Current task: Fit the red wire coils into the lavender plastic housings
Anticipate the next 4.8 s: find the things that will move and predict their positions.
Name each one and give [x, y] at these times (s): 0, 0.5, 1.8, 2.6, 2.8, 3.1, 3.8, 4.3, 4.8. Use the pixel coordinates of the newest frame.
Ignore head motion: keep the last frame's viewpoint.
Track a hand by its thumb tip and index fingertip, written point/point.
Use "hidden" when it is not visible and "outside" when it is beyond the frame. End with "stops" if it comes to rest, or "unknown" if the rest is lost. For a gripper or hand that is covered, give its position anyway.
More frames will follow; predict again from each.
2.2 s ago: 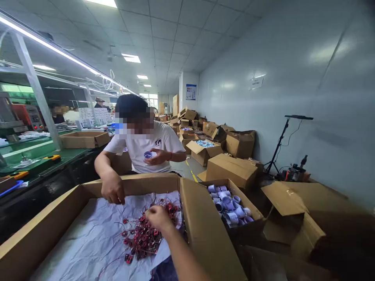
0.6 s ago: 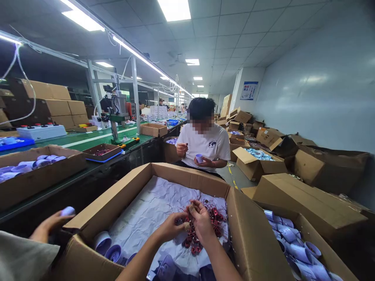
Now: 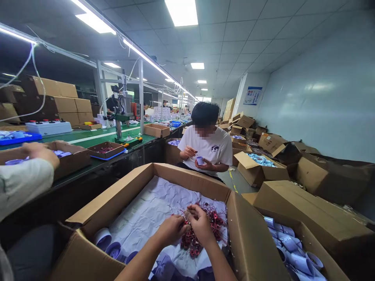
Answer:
lavender plastic housing: [178, 238] [180, 232] [174, 206] [175, 205] [177, 209] [178, 210] [181, 215] [184, 222] [181, 228]
left hand: [187, 227]/[185, 230] [189, 217]/[187, 226] [168, 198]/[176, 201] [169, 196]/[175, 196] [170, 198]/[178, 198] unknown
right hand: [184, 213]/[186, 210] [188, 215]/[186, 215] [197, 221]/[195, 214] [184, 221]/[183, 219] [184, 217]/[184, 216] [183, 216]/[181, 213] [182, 215]/[180, 216] [186, 221]/[187, 221] [191, 223]/[182, 221]

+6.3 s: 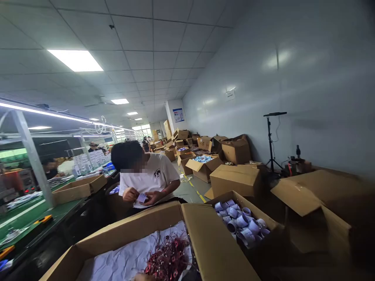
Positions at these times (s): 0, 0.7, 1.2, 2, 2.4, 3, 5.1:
red wire coil: hidden hidden hidden [148, 274] [148, 275] [150, 270] outside

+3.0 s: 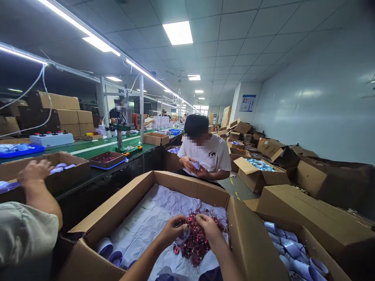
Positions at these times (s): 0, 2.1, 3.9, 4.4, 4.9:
lavender plastic housing: [183, 233] hidden [171, 216] [175, 216] [177, 214]
red wire coil: [196, 219] [184, 223] [197, 215] [183, 228] [181, 229]
right hand: [190, 216]/[191, 222] [182, 221]/[184, 226] [201, 211]/[198, 209] [182, 230]/[180, 231] [182, 229]/[180, 231]

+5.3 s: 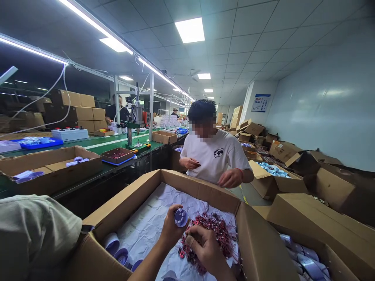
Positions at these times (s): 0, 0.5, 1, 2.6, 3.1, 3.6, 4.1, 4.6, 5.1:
lavender plastic housing: [181, 218] [187, 223] [187, 227] [222, 206] hidden hidden hidden hidden hidden
red wire coil: [186, 237] [192, 225] hidden hidden hidden hidden hidden hidden hidden
red wire coil: hidden hidden hidden hidden hidden hidden [206, 218] [214, 219] [196, 221]
left hand: [186, 219]/[180, 208] [187, 228]/[188, 214] [186, 229]/[189, 219] [177, 222]/[173, 214] unknown
right hand: [185, 237]/[184, 238] [189, 228]/[189, 222] [189, 229]/[185, 226] [226, 211]/[225, 206] [184, 232]/[191, 236] unknown

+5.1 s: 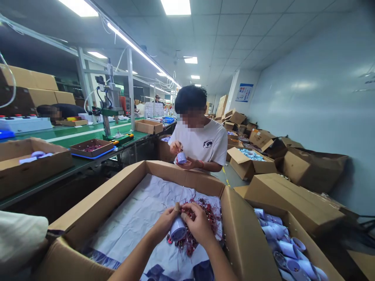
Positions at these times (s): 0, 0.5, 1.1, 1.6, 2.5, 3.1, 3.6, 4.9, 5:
lavender plastic housing: [178, 229] [178, 232] [172, 210] [169, 207] [165, 203] [170, 208] [170, 207] [177, 212] [177, 212]
red wire coil: [182, 210] [182, 209] [195, 204] [196, 204] [184, 212] [182, 212] [182, 212] hidden hidden
left hand: [180, 203]/[188, 211] [182, 205]/[187, 216] [173, 198]/[174, 206] [171, 198]/[164, 197] [176, 206]/[166, 198] [174, 209]/[170, 199] [174, 210]/[171, 198] [176, 214]/[180, 207] [176, 213]/[179, 208]
right hand: [184, 213]/[181, 210] [184, 213]/[177, 208] [197, 201]/[197, 198] [200, 203]/[200, 200] [186, 213]/[182, 211] [184, 213]/[180, 210] [184, 214]/[180, 211] [177, 214]/[173, 218] [177, 215]/[173, 218]

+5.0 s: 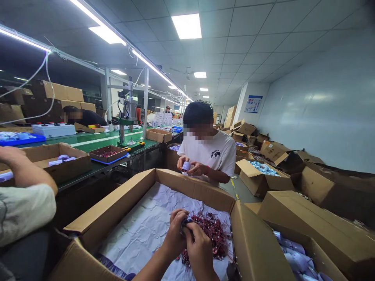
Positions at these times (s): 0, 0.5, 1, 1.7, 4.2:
left hand: [185, 225]/[188, 220] [184, 224]/[187, 220] [184, 223]/[187, 220] [190, 229]/[192, 224] [197, 232]/[189, 233]
right hand: [186, 227]/[182, 230] [188, 225]/[186, 231] [187, 225]/[185, 233] [190, 231]/[187, 223] [195, 224]/[187, 224]

